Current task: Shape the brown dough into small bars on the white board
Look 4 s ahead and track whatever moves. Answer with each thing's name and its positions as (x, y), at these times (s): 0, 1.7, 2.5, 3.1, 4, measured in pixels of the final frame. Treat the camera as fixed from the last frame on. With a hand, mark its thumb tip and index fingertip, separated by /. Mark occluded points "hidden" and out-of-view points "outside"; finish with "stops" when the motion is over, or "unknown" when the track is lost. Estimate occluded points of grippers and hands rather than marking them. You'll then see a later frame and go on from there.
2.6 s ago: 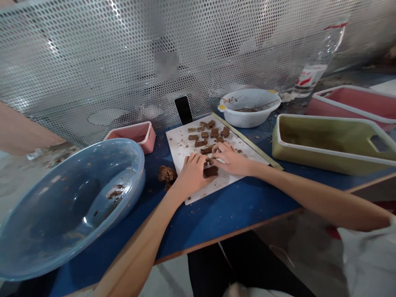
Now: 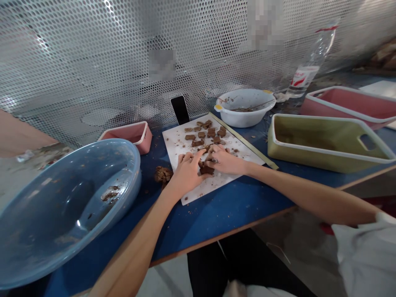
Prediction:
left hand: (207, 171)/(206, 151) (209, 176)/(204, 163) (208, 174)/(202, 169) stops
right hand: (205, 163)/(208, 166) (261, 128)/(258, 123) (216, 175)/(205, 170) (217, 178)/(205, 173) (212, 172)/(207, 168)

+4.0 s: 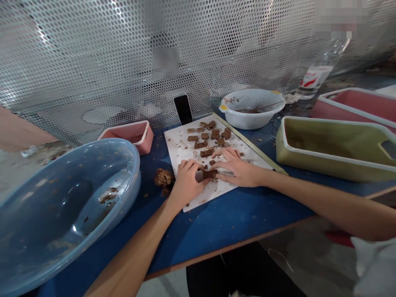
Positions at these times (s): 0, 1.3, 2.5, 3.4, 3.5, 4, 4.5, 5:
left hand: (210, 176)/(204, 172) (209, 178)/(203, 173) (210, 178)/(203, 173) (201, 170)/(202, 169) (206, 175)/(205, 169) (192, 170)/(200, 164) stops
right hand: (216, 177)/(211, 172) (219, 177)/(213, 170) (227, 179)/(221, 176) (216, 172)/(213, 168) (215, 174)/(213, 168) (211, 178)/(212, 170) (210, 175)/(214, 173) (211, 175)/(213, 176)

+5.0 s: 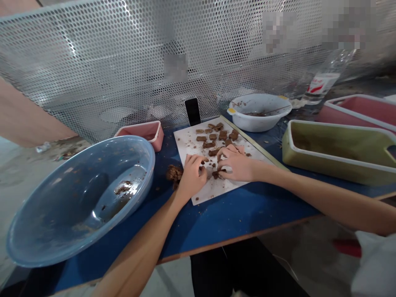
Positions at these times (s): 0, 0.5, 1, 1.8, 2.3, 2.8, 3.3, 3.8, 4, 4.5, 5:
left hand: (201, 168)/(208, 164) (212, 173)/(212, 168) (215, 176)/(212, 172) (214, 175)/(212, 171) (214, 175)/(213, 171) (202, 168)/(207, 162) (202, 169)/(208, 166) stops

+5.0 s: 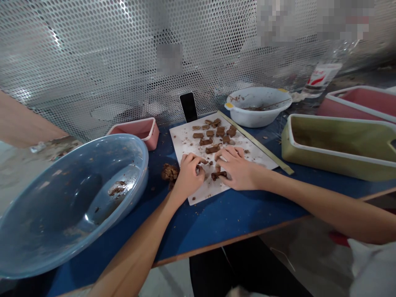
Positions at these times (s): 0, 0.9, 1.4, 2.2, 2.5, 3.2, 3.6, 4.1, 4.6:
right hand: (220, 175)/(222, 173) (229, 179)/(224, 182) (226, 178)/(225, 176) (226, 168)/(223, 167) (230, 173)/(225, 172) (226, 175)/(224, 175) stops

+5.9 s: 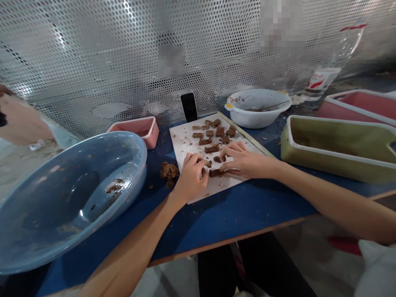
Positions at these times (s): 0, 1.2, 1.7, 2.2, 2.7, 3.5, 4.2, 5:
left hand: (202, 169)/(210, 169) (201, 168)/(209, 169) (222, 174)/(217, 171) (221, 174)/(220, 173) (215, 168)/(216, 165) (214, 169)/(212, 166) (222, 174)/(219, 171) (221, 174)/(218, 173)
right hand: (225, 172)/(222, 172) (222, 168)/(226, 167) (221, 162)/(228, 162) (221, 161)/(223, 160) (221, 161)/(223, 160) (224, 158)/(227, 162) (225, 170)/(223, 173) (225, 169)/(222, 173)

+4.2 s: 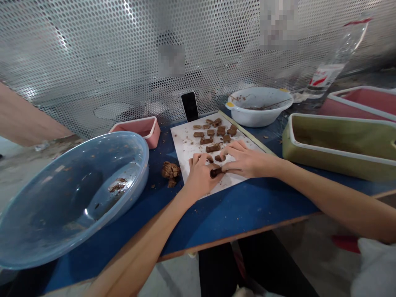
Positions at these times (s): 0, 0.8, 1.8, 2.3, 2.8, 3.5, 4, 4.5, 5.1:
left hand: (224, 173)/(220, 170) (223, 173)/(219, 172) (223, 172)/(220, 170) (222, 173)/(220, 171) (222, 173)/(220, 170) (205, 166)/(212, 159) (200, 164)/(207, 160) stops
right hand: (226, 169)/(224, 172) (227, 168)/(224, 171) (225, 168)/(224, 169) (225, 168)/(225, 170) (225, 169)/(224, 171) (227, 169)/(222, 164) (221, 173)/(219, 167) (218, 178)/(220, 170) (218, 181)/(219, 169)

